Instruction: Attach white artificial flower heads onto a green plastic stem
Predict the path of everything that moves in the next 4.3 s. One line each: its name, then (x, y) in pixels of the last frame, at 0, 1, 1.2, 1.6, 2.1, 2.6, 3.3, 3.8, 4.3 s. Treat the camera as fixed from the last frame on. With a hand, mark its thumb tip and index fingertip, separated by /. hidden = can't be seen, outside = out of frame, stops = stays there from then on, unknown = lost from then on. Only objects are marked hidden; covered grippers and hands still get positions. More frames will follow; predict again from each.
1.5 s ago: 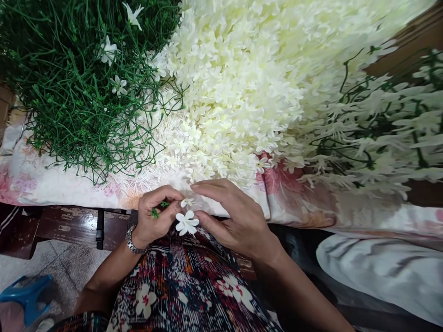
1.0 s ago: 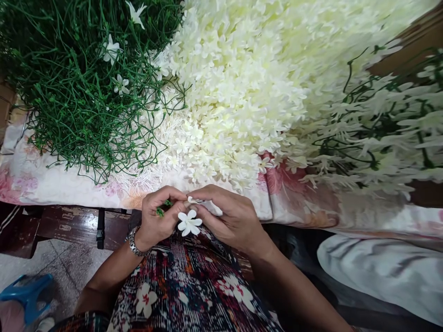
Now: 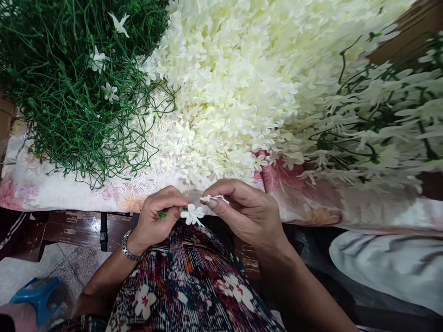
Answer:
small white flower head: (207, 198) (200, 206) (200, 194) (193, 195) (187, 199) stops
left hand: (187, 210)/(196, 212) (185, 194)/(191, 193) (187, 198)/(196, 196) (186, 202)/(194, 202) (185, 202)/(188, 209) (183, 203)/(178, 214) (180, 204)/(176, 216) (177, 206)/(172, 215) (180, 204)/(178, 215)
right hand: (210, 203)/(207, 199) (205, 210)/(198, 206) (206, 198)/(202, 193) (203, 199)/(196, 196) (201, 196)/(193, 199) (199, 196)/(190, 199) (201, 197)/(192, 202) (199, 197)/(193, 202) (197, 198)/(189, 198)

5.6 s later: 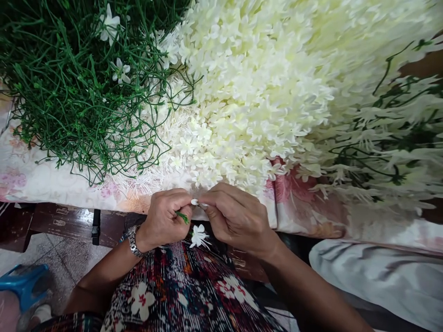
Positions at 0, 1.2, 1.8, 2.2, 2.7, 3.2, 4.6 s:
green plastic stem with white flower: (184, 218) (175, 214) (171, 220) (173, 222) (175, 223) (178, 226) (183, 229)
small white flower head: (195, 202) (196, 202) (195, 205) (195, 208) (194, 207) (201, 209) (200, 212)
left hand: (188, 207)/(187, 220) (193, 204)/(194, 214) (189, 210)/(192, 220) (191, 211)/(193, 220) (188, 212)/(189, 222) (188, 211)/(189, 223) (182, 215)/(184, 226)
right hand: (210, 203)/(201, 205) (209, 204)/(200, 198) (210, 215)/(201, 212) (219, 217)/(199, 214) (210, 214)/(199, 211) (210, 212)/(205, 212) (212, 216)/(205, 219)

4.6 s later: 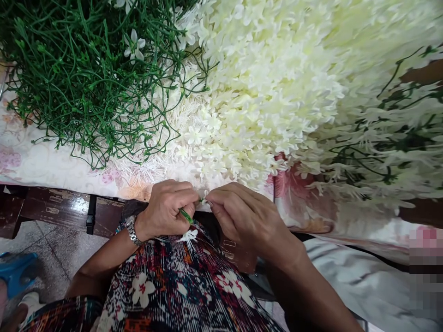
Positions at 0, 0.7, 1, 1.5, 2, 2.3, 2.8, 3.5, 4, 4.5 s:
green plastic stem with white flower: (186, 217) (188, 209) (187, 207) (183, 205) (184, 210) (186, 212) (186, 213) (191, 216) stops
small white flower head: (204, 200) (200, 196) (199, 194) (200, 192) (204, 192) stops
left hand: (185, 203)/(187, 214) (188, 199)/(189, 210) (187, 198)/(189, 208) (191, 194)/(194, 204) (193, 196)/(198, 202) (190, 197)/(199, 199) (190, 196)/(201, 195) (193, 196)/(197, 199) stops
right hand: (216, 205)/(209, 207) (209, 195)/(206, 196) (209, 193)/(204, 195) (207, 192)/(203, 191) (213, 198)/(207, 191) (216, 205)/(213, 192) (215, 205)/(219, 188) (219, 202)/(211, 196) (216, 207)/(211, 194) (217, 201)/(211, 198)

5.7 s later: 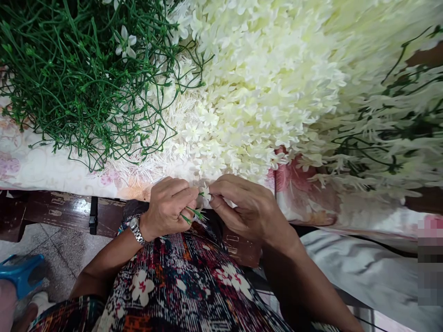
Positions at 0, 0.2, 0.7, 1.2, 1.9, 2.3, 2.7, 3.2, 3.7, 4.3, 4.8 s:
small white flower head: (205, 193) (204, 193) (201, 198) (201, 198) (208, 193) (204, 193) (202, 192) (203, 191) (208, 197) (207, 198) (207, 203)
left hand: (187, 199)/(192, 205) (187, 198)/(191, 207) (190, 196)/(190, 206) (190, 198)/(189, 208) (195, 197)/(200, 199) (193, 196)/(197, 200) (193, 193)/(196, 201) (196, 195)/(197, 201) (195, 198)/(191, 209) (193, 201)/(192, 211) (197, 201)/(193, 210)
right hand: (213, 199)/(212, 204) (213, 199)/(209, 202) (210, 200)/(204, 203) (210, 197)/(203, 200) (218, 198)/(213, 199) (213, 195)/(204, 197) (211, 194)/(201, 196) (211, 196)/(204, 196) (216, 195)/(206, 198) (213, 195)/(207, 199) (216, 197)/(208, 202)

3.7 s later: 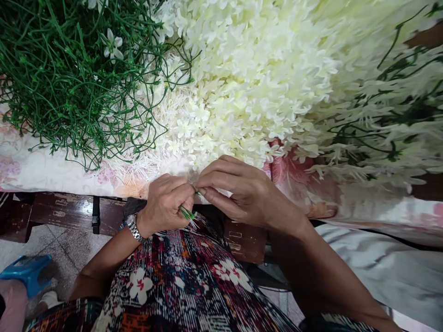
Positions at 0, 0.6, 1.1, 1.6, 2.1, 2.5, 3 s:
green plastic stem with white flower: (186, 213) (188, 213) (185, 215) (168, 204) (170, 197) (182, 198) (185, 207)
left hand: (188, 194)/(185, 205) (187, 197)/(186, 207) (190, 197)/(187, 205) (193, 197)/(193, 203) (201, 197)/(198, 207) (198, 192)/(200, 201) (193, 190)/(192, 200)
right hand: (206, 190)/(198, 193) (204, 190)/(200, 194) (208, 192)/(200, 197) (239, 193)/(239, 186) (215, 199)/(208, 195) (217, 189)/(213, 191) (211, 187)/(208, 192)

